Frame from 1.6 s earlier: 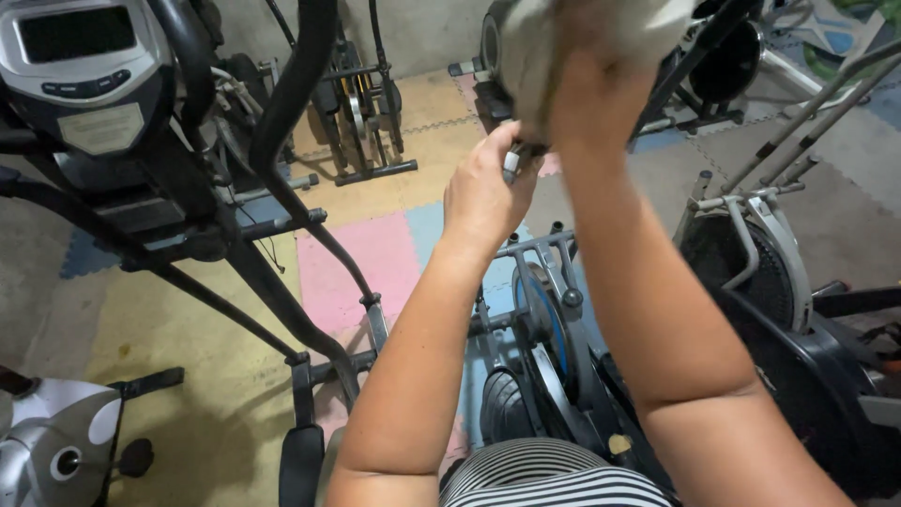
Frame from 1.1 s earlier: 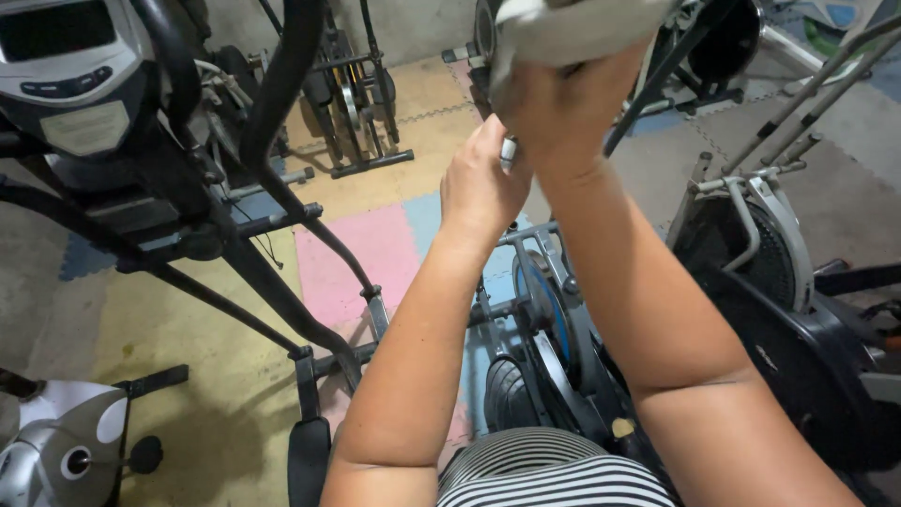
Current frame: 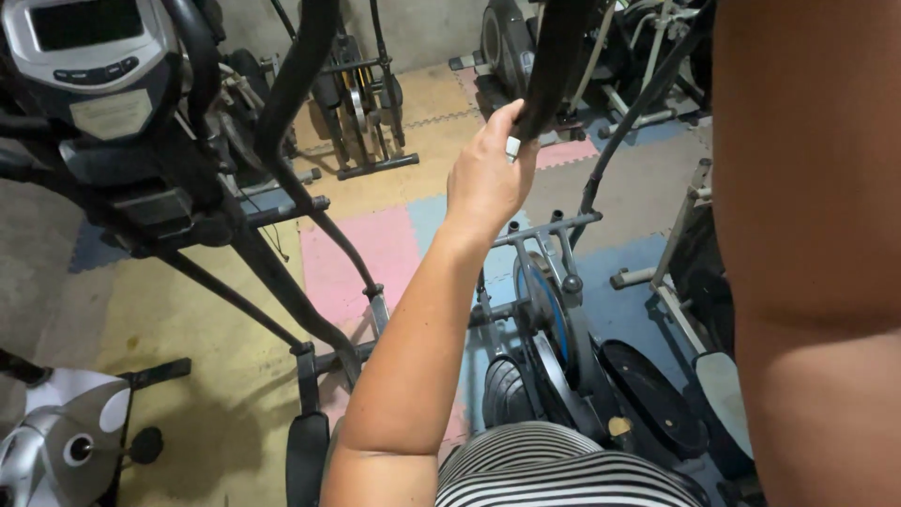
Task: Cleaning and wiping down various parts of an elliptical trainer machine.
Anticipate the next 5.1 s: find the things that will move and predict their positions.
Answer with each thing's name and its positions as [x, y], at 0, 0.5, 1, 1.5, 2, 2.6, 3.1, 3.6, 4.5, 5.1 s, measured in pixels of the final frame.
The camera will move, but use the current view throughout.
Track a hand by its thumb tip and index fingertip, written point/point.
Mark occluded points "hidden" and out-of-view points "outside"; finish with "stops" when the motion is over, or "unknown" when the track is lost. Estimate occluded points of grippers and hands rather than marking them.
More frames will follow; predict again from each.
pale yellow-green cleaning cloth: hidden [511, 93] [513, 140] [515, 171] [512, 84] [531, 184] [579, 381] [678, 468] [698, 424] [676, 394]
green spray bottle with white nozzle: [511, 149] [488, 232] [475, 252] [467, 261] [482, 254] [490, 273] [540, 335] [616, 380] [629, 386] [629, 395]
left hand: [534, 141]/[520, 104] [513, 177]/[498, 145] [499, 202]/[483, 173] [489, 214]/[475, 186] [504, 204]/[491, 172] [524, 239]/[517, 216] [577, 331]/[579, 311] [626, 389]/[630, 374] [637, 395]/[639, 383] [637, 405]/[641, 394]

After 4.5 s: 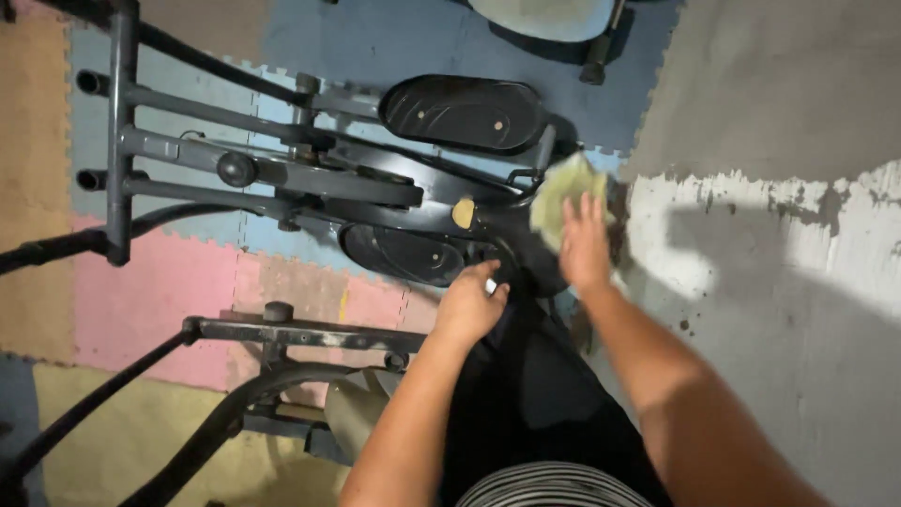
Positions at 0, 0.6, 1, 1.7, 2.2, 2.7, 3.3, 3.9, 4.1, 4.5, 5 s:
pale yellow-green cleaning cloth: [567, 197] [527, 204] [555, 236] outside outside outside outside outside [773, 3] outside outside
green spray bottle with white nozzle: [490, 287] [499, 291] [515, 291] [570, 280] [620, 258] [628, 203] [655, 117] [620, 53] [626, 121] [625, 122] [695, 90]
left hand: [504, 290]/[492, 265] [514, 295]/[505, 268] [533, 298]/[523, 268] [599, 284]/[585, 245] [647, 268]/[636, 228] [664, 206]/[655, 162] [694, 116]/[684, 67] [671, 39]/outside [685, 24]/outside [705, 47]/[675, 14] [747, 104]/outside
right hand: [566, 237]/[565, 206] [533, 250]/[507, 222] [575, 257]/[563, 240] outside outside outside [692, 4]/outside outside [759, 56]/outside outside outside

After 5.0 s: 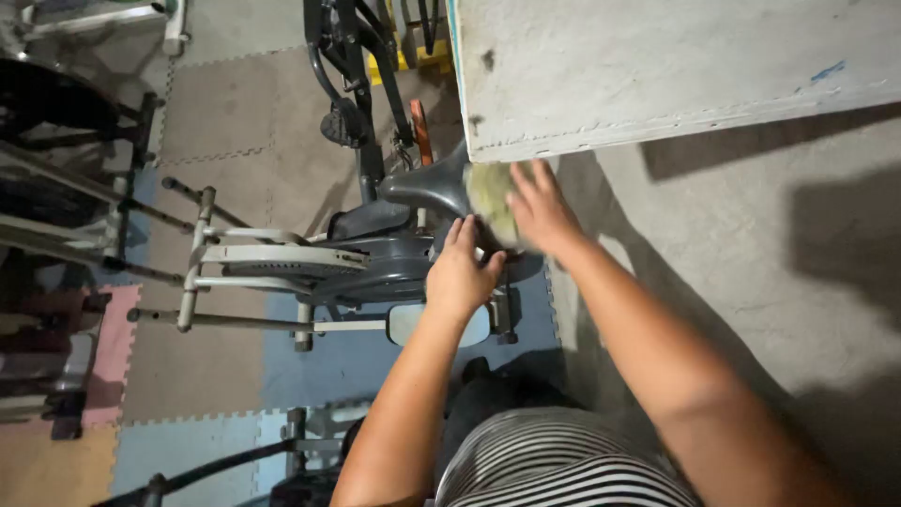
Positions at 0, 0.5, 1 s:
green spray bottle with white nozzle: [476, 256] [416, 297] [409, 299]
left hand: [502, 255]/[470, 215] [487, 254]/[471, 228] [482, 259]/[470, 238]
right hand: [508, 196]/[514, 166] [491, 219]/[500, 184] [490, 227]/[489, 188]

